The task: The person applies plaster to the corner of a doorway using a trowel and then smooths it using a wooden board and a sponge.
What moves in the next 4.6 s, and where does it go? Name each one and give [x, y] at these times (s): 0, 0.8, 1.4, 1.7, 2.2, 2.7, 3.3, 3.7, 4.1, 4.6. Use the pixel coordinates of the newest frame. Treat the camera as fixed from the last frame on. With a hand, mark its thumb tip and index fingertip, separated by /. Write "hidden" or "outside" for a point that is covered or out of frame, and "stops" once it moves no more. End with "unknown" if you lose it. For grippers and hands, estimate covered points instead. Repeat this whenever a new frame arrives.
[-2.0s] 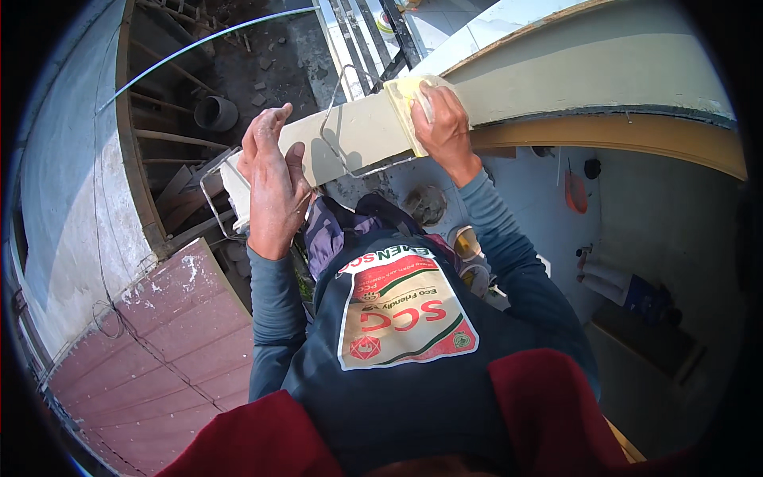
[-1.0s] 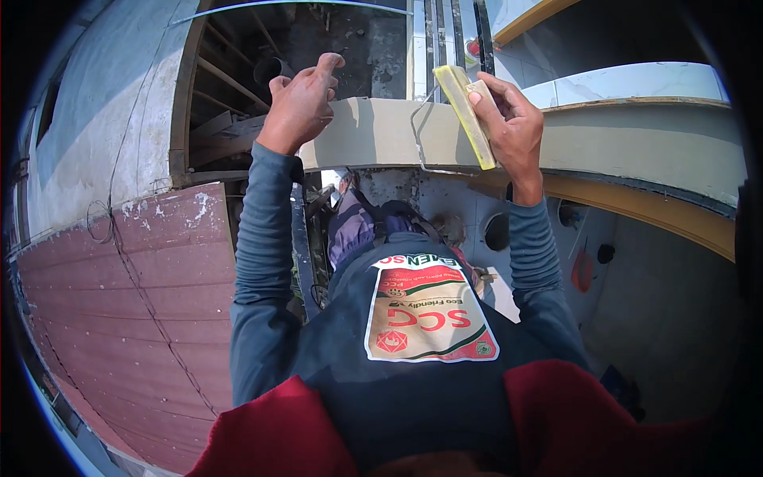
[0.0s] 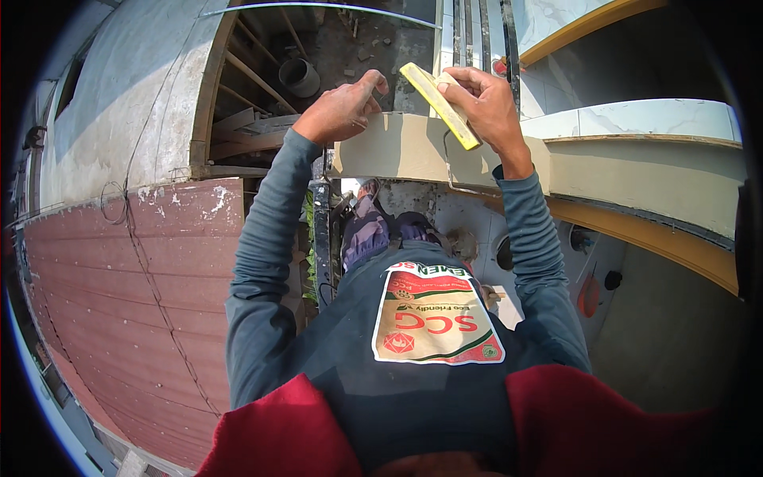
yellow plastering float: [440, 106] [498, 125] [508, 140] [509, 149] [503, 157] [493, 164] [458, 143] [510, 191] [525, 247] [531, 265]
left hand: [364, 119]/[376, 89] [381, 117]/[397, 91] [383, 123]/[398, 96] [372, 135]/[395, 109] [367, 129]/[380, 96] [363, 127]/[380, 97] [361, 131]/[380, 102] [359, 132]/[379, 99] [498, 159]/[522, 132] [504, 159]/[518, 127]
right hand: [443, 87]/[447, 73] [504, 105]/[501, 90] [515, 121]/[513, 105] [517, 131]/[515, 113] [513, 138]/[514, 120] [503, 142]/[504, 122] [465, 122]/[467, 104] [522, 172]/[526, 149] [539, 234]/[545, 216] [545, 256]/[551, 240]

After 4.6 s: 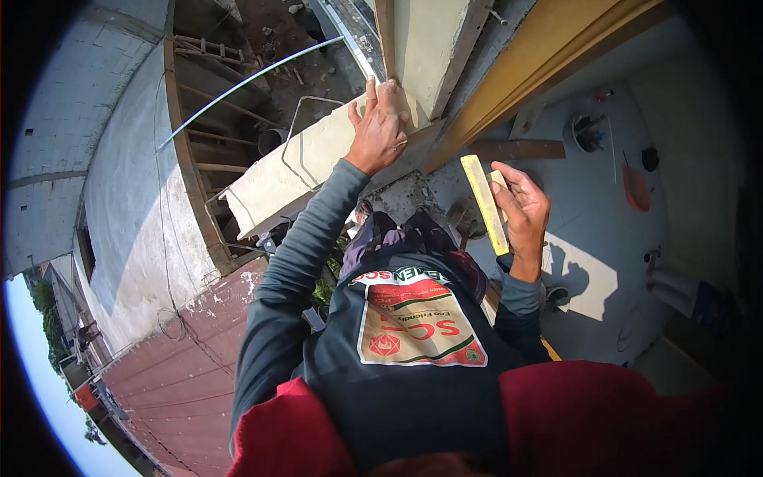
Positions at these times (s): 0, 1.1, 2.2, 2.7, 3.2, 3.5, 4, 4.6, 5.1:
yellow plastering float: [485, 204] [487, 199] [398, 127] [402, 106] [403, 105] [402, 104] [417, 88] [407, 106] [403, 108]
small thin metal scraper: hidden hidden [388, 73] [402, 73] stops
left hand: [403, 120]/[392, 83] [400, 122]/[396, 90] [370, 78]/[378, 61] [379, 77]/[399, 64] [386, 79]/[400, 67] stops
right hand: [494, 186]/[495, 164] [495, 180]/[493, 158] [409, 133]/[411, 110] [409, 111]/[414, 91] [413, 110]/[413, 91] [414, 110]/[413, 90] [433, 99]/[435, 73] [419, 109]/[418, 91] [415, 115]/[417, 96]

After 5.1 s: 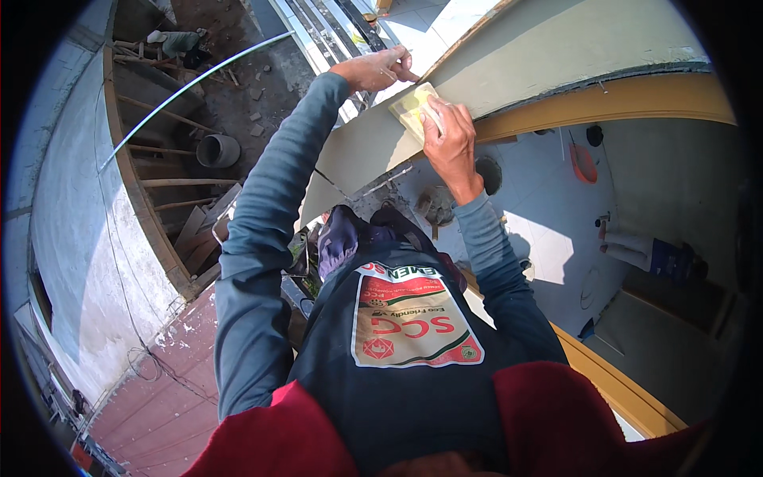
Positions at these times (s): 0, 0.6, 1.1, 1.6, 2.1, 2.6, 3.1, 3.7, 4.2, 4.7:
yellow plastering float: [416, 110] [424, 97] [420, 110] [435, 133] [419, 118] [406, 111] [418, 94] [464, 137] [392, 98] [406, 107]
small thin metal scraper: [409, 76] [407, 75] [411, 77] [409, 77] [405, 76] [400, 76] hidden hidden [388, 72] [391, 74]
left hand: [386, 79]/[404, 71] [389, 81]/[403, 72] [390, 81]/[406, 74] [383, 84]/[401, 73] [379, 82]/[401, 72] [375, 85]/[395, 73] [375, 84]/[391, 75] [357, 85]/[375, 68] [364, 84]/[387, 66] [365, 85]/[386, 73]
right hand: [427, 117]/[432, 99] [439, 105]/[443, 88] [432, 118]/[435, 101] [447, 141]/[450, 124] [432, 126]/[435, 111] [418, 119]/[419, 105] [432, 104]/[433, 86] [475, 147]/[486, 129] [399, 113]/[403, 94] [414, 117]/[418, 101]

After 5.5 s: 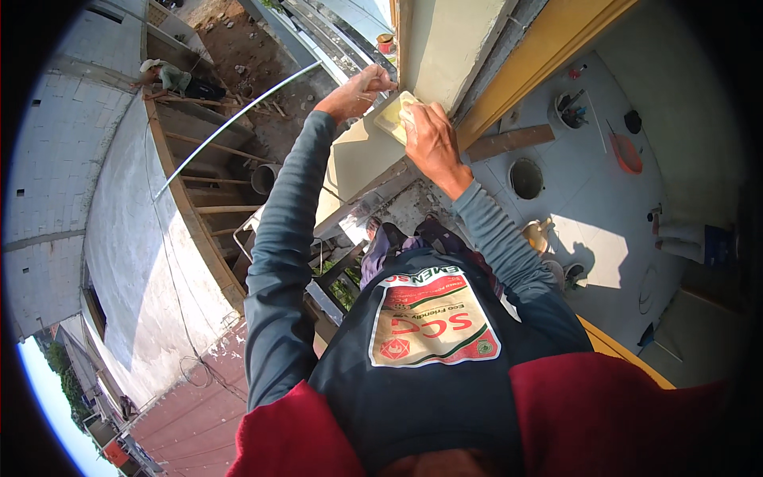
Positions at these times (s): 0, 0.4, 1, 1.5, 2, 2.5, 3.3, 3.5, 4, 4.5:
yellow plastering float: [398, 116] [385, 117] [379, 148] [422, 142] [361, 148] [370, 198] [486, 248] [492, 251] [504, 256] [512, 247]
small thin metal scraper: hidden hidden hidden hidden hidden [353, 254] [407, 246] [406, 233] hidden hidden
left hand: [367, 95]/[385, 83] [341, 96]/[357, 70] [300, 170]/[287, 149] [344, 199]/[326, 184] [307, 251]/[287, 248] [343, 256]/[331, 253] [394, 233]/[393, 226] [394, 254]/[397, 251] [372, 311]/[367, 305] [383, 334]/[374, 327]
right hand: [410, 122]/[408, 109] [401, 125]/[393, 111] [390, 152]/[382, 141] [433, 150]/[429, 135] [375, 146]/[365, 134] [383, 203]/[380, 186] [491, 242]/[498, 234] [498, 245]/[503, 243] [507, 252]/[513, 254] [511, 252]/[513, 251]

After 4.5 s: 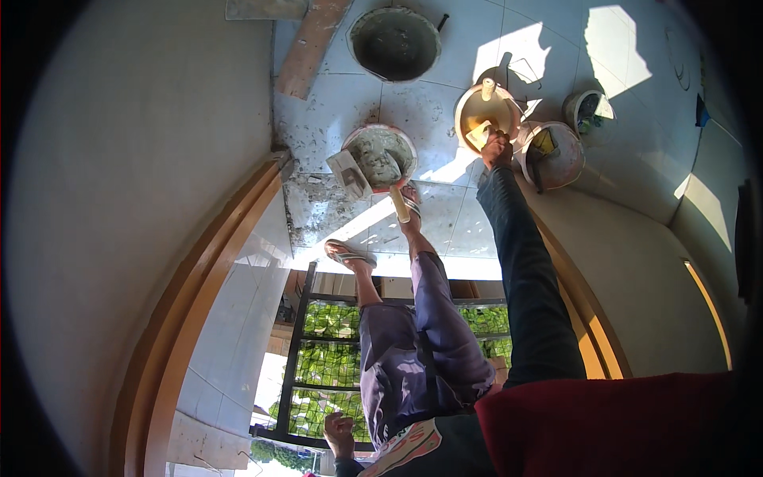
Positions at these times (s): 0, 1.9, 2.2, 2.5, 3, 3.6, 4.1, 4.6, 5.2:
bent rebar clamp: [209, 463] [170, 460] [174, 462] [171, 467] [161, 463] [133, 440] outside [439, 300] [571, 227]
left hand: [348, 420]/[341, 413] [196, 388]/[141, 391] [189, 387]/[143, 388] [187, 390]/[147, 388] [188, 390]/[153, 391] [192, 391]/[157, 394] [192, 399]/[166, 404] [183, 405]/[158, 401] [178, 399]/[154, 401]
right hand: [485, 142]/[488, 139] [174, 420]/[175, 402] [176, 424]/[181, 405] [174, 428]/[182, 410] [165, 423]/[172, 409] [128, 404]/[129, 389] outside [433, 273]/[437, 270] [549, 205]/[547, 208]

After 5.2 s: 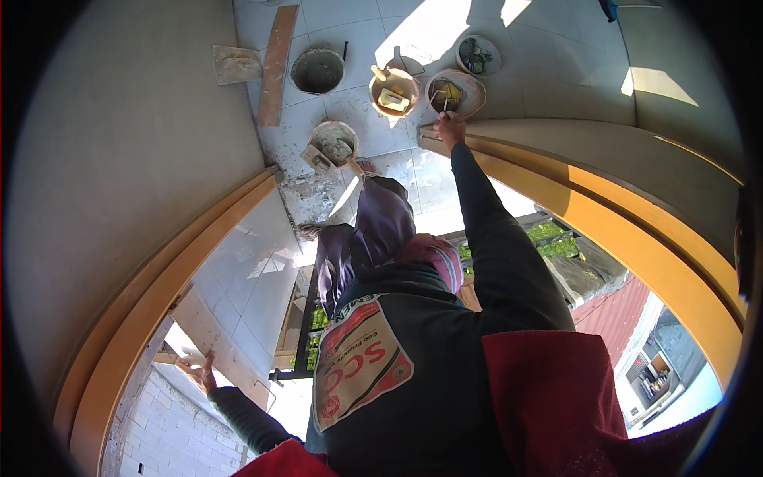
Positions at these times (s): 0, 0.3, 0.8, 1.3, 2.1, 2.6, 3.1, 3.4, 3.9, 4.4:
bent rebar clamp: [445, 109] [451, 103] [482, 89] hidden hidden hidden hidden hidden hidden hidden
bent rebar clamp: [267, 389] [267, 389] [267, 389] [267, 389] [255, 376] [236, 365] [232, 364] [230, 361] [222, 364] [215, 374]
left hand: [210, 353]/[188, 360] [213, 352]/[190, 359] [204, 347]/[182, 352] [214, 328]/[187, 334] [195, 363]/[167, 374] [221, 388]/[221, 365] [266, 387]/[222, 380] [260, 366]/[225, 371] [256, 368]/[232, 374] [256, 366]/[232, 373]
right hand: [437, 112]/[437, 115] [448, 105]/[448, 111] [478, 93]/[479, 102] [290, 225]/[285, 207] [282, 360]/[275, 361] [257, 377]/[273, 366] [252, 375]/[271, 367] [251, 372]/[270, 364] [242, 376]/[262, 368] [232, 384]/[250, 373]

